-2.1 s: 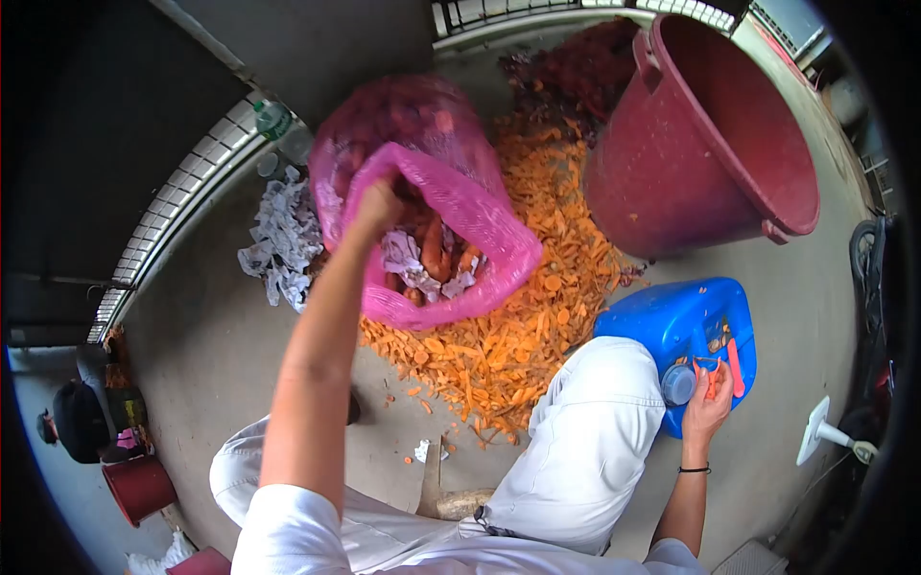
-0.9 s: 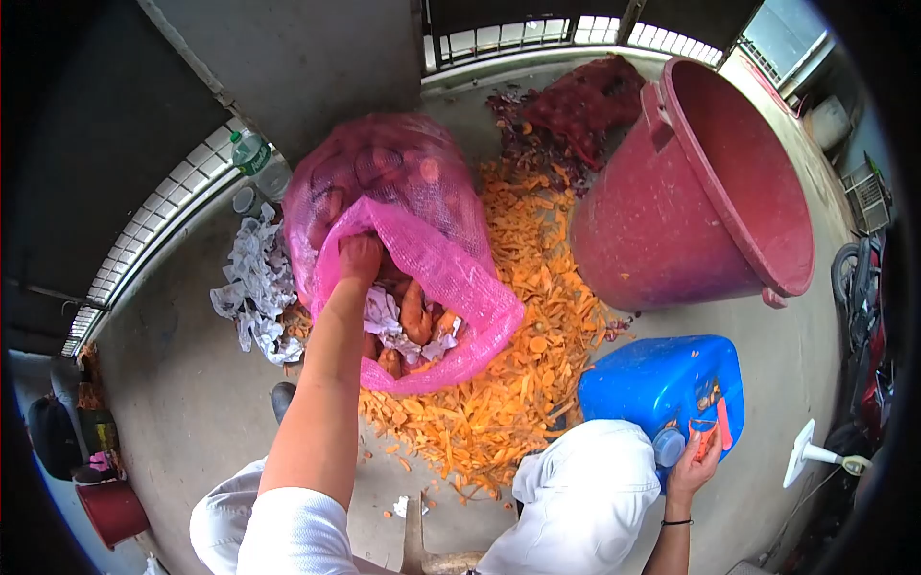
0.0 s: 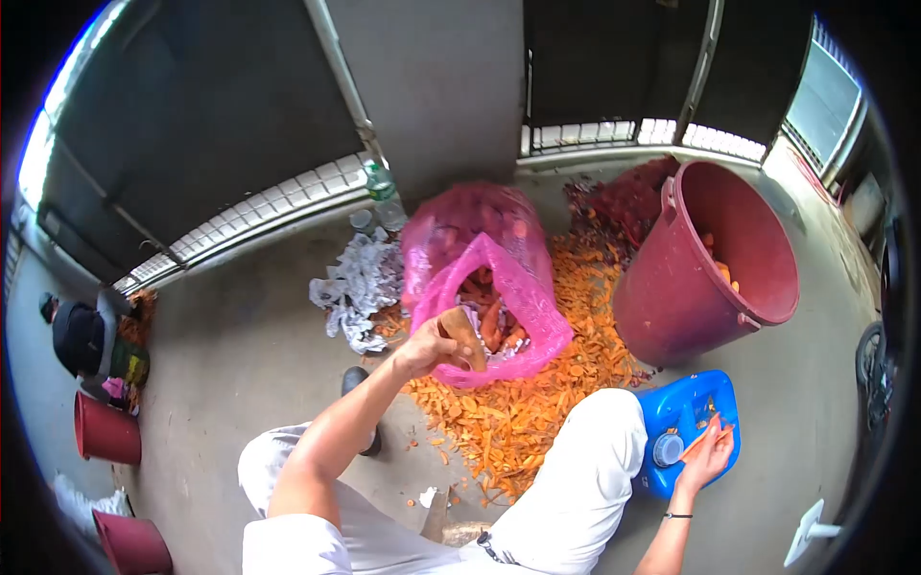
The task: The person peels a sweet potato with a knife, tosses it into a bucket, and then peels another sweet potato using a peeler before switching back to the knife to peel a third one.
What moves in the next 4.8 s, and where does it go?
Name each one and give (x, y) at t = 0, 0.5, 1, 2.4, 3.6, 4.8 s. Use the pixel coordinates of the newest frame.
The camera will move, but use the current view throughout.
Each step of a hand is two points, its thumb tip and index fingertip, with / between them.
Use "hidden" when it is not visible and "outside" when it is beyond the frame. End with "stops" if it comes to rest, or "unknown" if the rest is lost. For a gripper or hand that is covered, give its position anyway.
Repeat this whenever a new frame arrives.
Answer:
orange carrot-like sweet potato: (462, 336) (355, 389) (348, 358) (378, 500) (422, 491) (429, 493)
orange plastic peeler: (702, 443) (462, 410) (476, 333) (609, 435) (530, 428) (443, 525)
left hand: (469, 352)/(475, 327) (337, 388)/(355, 368) (344, 365)/(357, 346) (348, 489)/(391, 491) (403, 481)/(433, 486) (404, 484)/(428, 484)
right hand: (714, 431)/(724, 421) (447, 440)/(452, 397) (465, 338)/(464, 325) (611, 457)/(621, 416) (541, 433)/(545, 419) (455, 529)/(458, 508)

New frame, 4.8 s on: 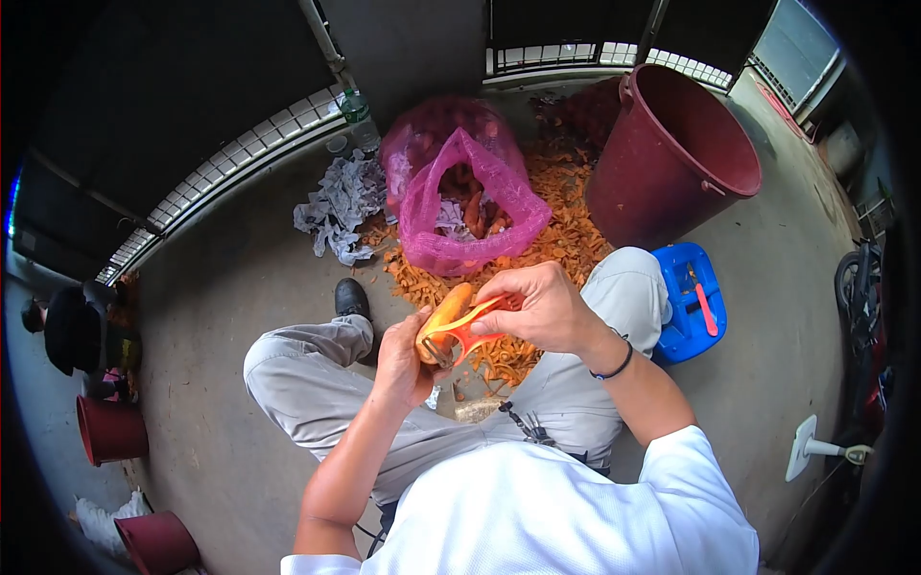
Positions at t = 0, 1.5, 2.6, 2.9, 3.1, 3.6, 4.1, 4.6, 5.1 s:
orange carrot-like sweet potato: (445, 319) (444, 326) (438, 337) (444, 330) (448, 344) (443, 334) (434, 336) (438, 344) (436, 350)
orange plastic peeler: (466, 328) (463, 341) (500, 272) (471, 341) (484, 314) (466, 345) (453, 345) (506, 265) (545, 226)
left hand: (420, 310)/(442, 311) (419, 315)/(444, 316) (414, 330)/(440, 319) (420, 318)/(446, 316) (425, 328)/(449, 330) (425, 325)/(448, 321) (417, 331)/(438, 326) (422, 333)/(441, 335) (419, 338)/(445, 338)
right hand: (479, 328)/(478, 307) (470, 342)/(475, 321) (502, 272)/(508, 266) (478, 343)/(484, 323) (483, 316)/(489, 300) (469, 351)/(477, 332) (457, 347)/(467, 323) (509, 266)/(518, 255) (544, 223)/(559, 216)

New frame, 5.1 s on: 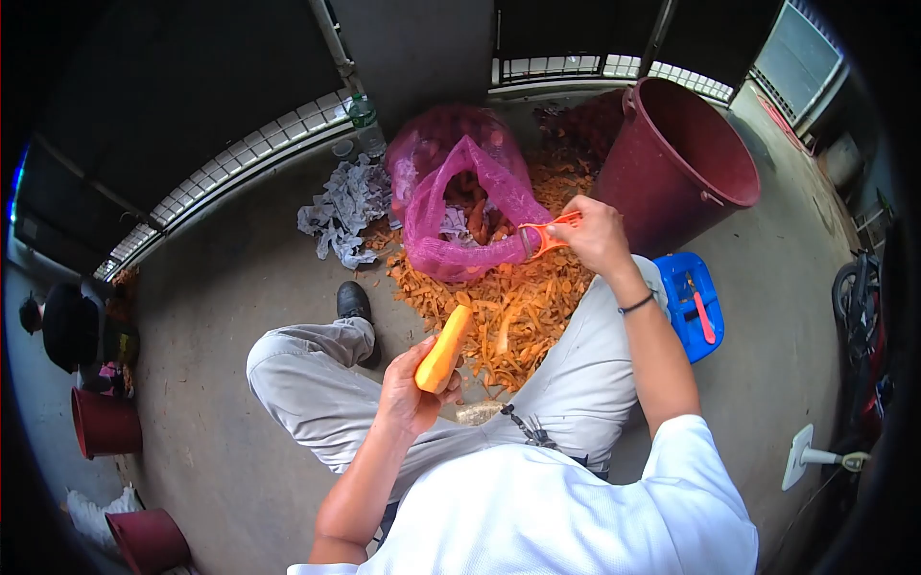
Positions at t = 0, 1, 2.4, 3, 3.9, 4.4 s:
orange carrot-like sweet potato: (443, 349) (442, 344) (453, 357) (448, 356) (452, 362) (463, 351)
orange plastic peeler: (551, 231) (488, 306) (528, 232) (477, 308) (579, 225) (686, 298)
left hand: (428, 337)/(452, 338) (426, 335)/(448, 336) (437, 340)/(462, 346) (429, 338)/(456, 345) (436, 346)/(464, 357) (446, 340)/(472, 343)
right hand: (549, 229)/(564, 222) (489, 309)/(501, 294) (533, 229)/(545, 219) (486, 309)/(493, 292) (585, 219)/(594, 216) (699, 299)/(698, 297)

